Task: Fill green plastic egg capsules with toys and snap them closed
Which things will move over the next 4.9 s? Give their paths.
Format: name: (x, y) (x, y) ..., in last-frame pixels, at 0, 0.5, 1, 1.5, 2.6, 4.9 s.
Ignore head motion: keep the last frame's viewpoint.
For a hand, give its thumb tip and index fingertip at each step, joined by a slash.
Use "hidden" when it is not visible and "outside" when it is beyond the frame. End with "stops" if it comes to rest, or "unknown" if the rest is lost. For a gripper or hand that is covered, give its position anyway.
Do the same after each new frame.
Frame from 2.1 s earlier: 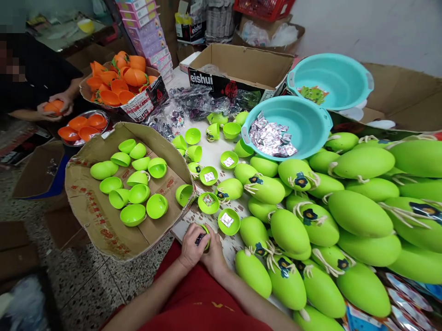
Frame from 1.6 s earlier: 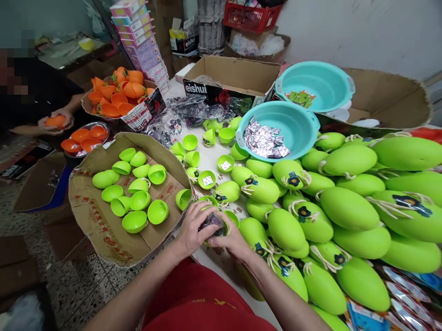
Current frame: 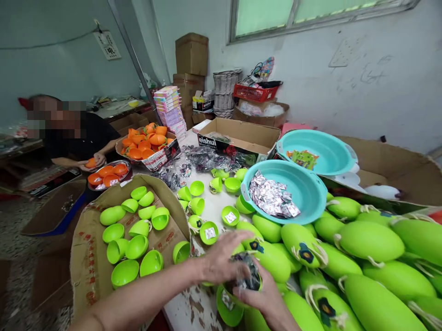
clear bag of dark toy parts: (245, 271) (252, 271) (240, 297) (236, 301) hidden hidden
green egg bottom half: (242, 294) (241, 294) (243, 307) (240, 305) (244, 317) outside
green egg top half with claw and sticker: (197, 206) (216, 201) (229, 265) (212, 287) (217, 304) outside
left hand: (250, 256)/(247, 229) (206, 202)/(213, 194) (221, 259)/(220, 235) (211, 309)/(215, 258) outside/(224, 288) outside/(300, 313)
right hand: (238, 287)/(235, 261) (248, 289)/(242, 255) (238, 306)/(235, 259) (220, 316)/(222, 279) (248, 318)/(239, 281) outside/(317, 310)

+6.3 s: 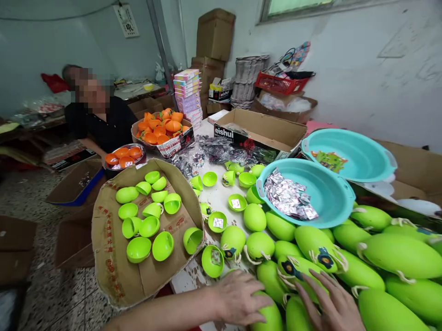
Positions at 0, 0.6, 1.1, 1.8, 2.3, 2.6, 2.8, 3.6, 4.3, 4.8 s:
green egg bottom half: (312, 280) (321, 285) stops
clear bag of dark toy parts: hidden hidden (260, 180) (228, 291) (232, 309) (234, 321) (236, 328) (240, 308) (267, 284) (276, 264)
green egg bottom half: hidden hidden (237, 285) (237, 285) (237, 285) (237, 285) (237, 285) (242, 312) (257, 299) (260, 279)
left hand: (269, 326)/(270, 297) (236, 173)/(239, 161) (241, 182)/(247, 184) (229, 279)/(229, 267) (236, 319)/(230, 327) outside (253, 318)/(248, 328) (247, 281)/(245, 293) (274, 265)/(278, 264) (292, 262)/(298, 252)

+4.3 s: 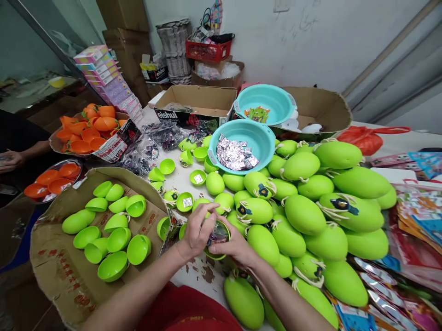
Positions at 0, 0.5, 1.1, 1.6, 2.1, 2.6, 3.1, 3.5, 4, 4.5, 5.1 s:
clear bag of dark toy parts: (218, 234) (222, 215) (225, 191) (226, 207) hidden hidden hidden hidden hidden hidden hidden
green egg bottom half: (218, 248) (219, 232) (222, 206) (225, 213) (224, 221) (221, 222) (232, 228) (233, 235) (231, 234) (230, 246) (234, 234)
green egg top half with claw and sticker: (186, 158) (186, 158) (191, 157) (214, 206) (209, 222) (204, 223) (210, 231) (210, 232) (208, 233) (207, 245) (215, 228)
left hand: (216, 217)/(222, 214) (228, 208)/(233, 197) (195, 162)/(186, 151) (213, 221)/(220, 194) (214, 222)/(216, 204) (213, 222)/(211, 205) (220, 233)/(217, 215) (220, 232)/(218, 214) (214, 230)/(211, 216) (216, 228)/(212, 229) (227, 211)/(222, 203)
right hand: (212, 251)/(210, 219) (213, 229)/(209, 203) (220, 193)/(221, 186) (212, 212)/(212, 196) (214, 228)/(213, 205) (211, 233)/(211, 209) (221, 247)/(221, 210) (218, 263)/(221, 211) (219, 256)/(221, 213) (216, 265)/(217, 224) (237, 219)/(225, 219)

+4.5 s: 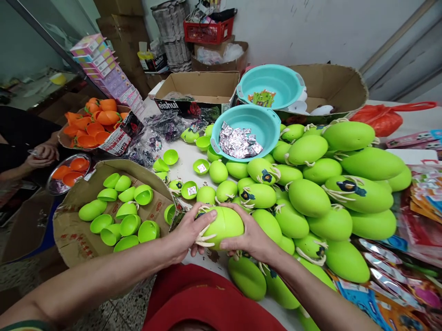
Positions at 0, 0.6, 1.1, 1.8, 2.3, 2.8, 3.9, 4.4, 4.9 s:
green egg bottom half: (232, 227) (236, 217) (243, 263) (291, 180) stops
green egg top half with claw and sticker: (211, 227) (219, 213) (222, 249) (274, 181) (276, 180) (274, 183) stops
clear bag of dark toy parts: hidden hidden hidden hidden hidden (190, 117) (193, 256) (196, 232) (206, 246)
left hand: (218, 210)/(215, 212) (228, 194)/(224, 188) (232, 241)/(227, 227) (266, 202)/(260, 179) (197, 139)/(194, 131) (189, 127)/(190, 126) (196, 243)/(197, 246) (194, 217)/(195, 221) (218, 239)/(214, 242)
right hand: (217, 242)/(219, 208) (238, 201)/(227, 203) (240, 276)/(241, 241) (273, 185)/(284, 171) (274, 192)/(285, 172) (240, 190)/(258, 169) (196, 240)/(193, 246) (188, 247)/(194, 218) (202, 253)/(193, 220)

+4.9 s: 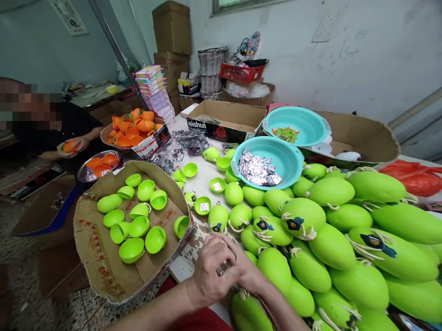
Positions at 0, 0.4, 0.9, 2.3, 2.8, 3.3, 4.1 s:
clear bag of dark toy parts: (222, 267) (229, 240) hidden (252, 249) (229, 251) (225, 259) hidden
green egg bottom half: hidden hidden hidden (240, 269) (223, 270) (227, 267) (241, 261)
green egg top half with claw and sticker: (191, 169) (191, 169) (191, 169) (217, 229) (198, 222) (212, 246) (219, 256)
left hand: (238, 263)/(232, 265) (240, 238)/(240, 237) (252, 246)/(271, 242) (222, 204)/(218, 208) (209, 227)/(204, 211) (220, 257)/(219, 231) (229, 270)/(227, 239)
right hand: (217, 274)/(211, 236) (220, 257)/(220, 230) (221, 262)/(219, 229) (262, 275)/(235, 240) (218, 267)/(220, 242) (227, 272)/(224, 235) (226, 286)/(232, 239)

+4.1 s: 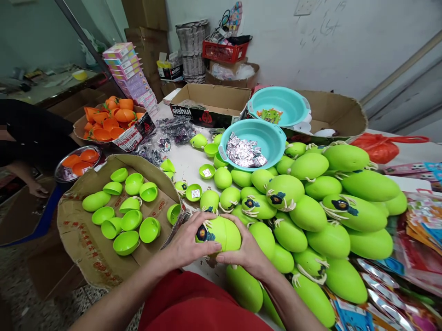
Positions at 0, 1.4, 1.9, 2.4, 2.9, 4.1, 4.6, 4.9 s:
green egg bottom half: (230, 235) (235, 233) (234, 234) (232, 235) (231, 256) hidden (224, 228) (224, 228)
green egg top half with claw and sticker: (210, 234) (216, 229) (216, 233) (214, 231) (212, 250) hidden (219, 224) (219, 224)
left hand: (218, 244)/(216, 218) (221, 233)/(219, 216) (222, 231)/(217, 217) (218, 212)/(216, 213) (218, 255)/(214, 238) (166, 152)/(161, 151) (161, 151)/(157, 150) (146, 140)/(146, 139)
right hand: (216, 258)/(221, 217) (222, 248)/(223, 215) (226, 256)/(225, 214) (228, 222)/(224, 221) (223, 264)/(222, 247) unknown

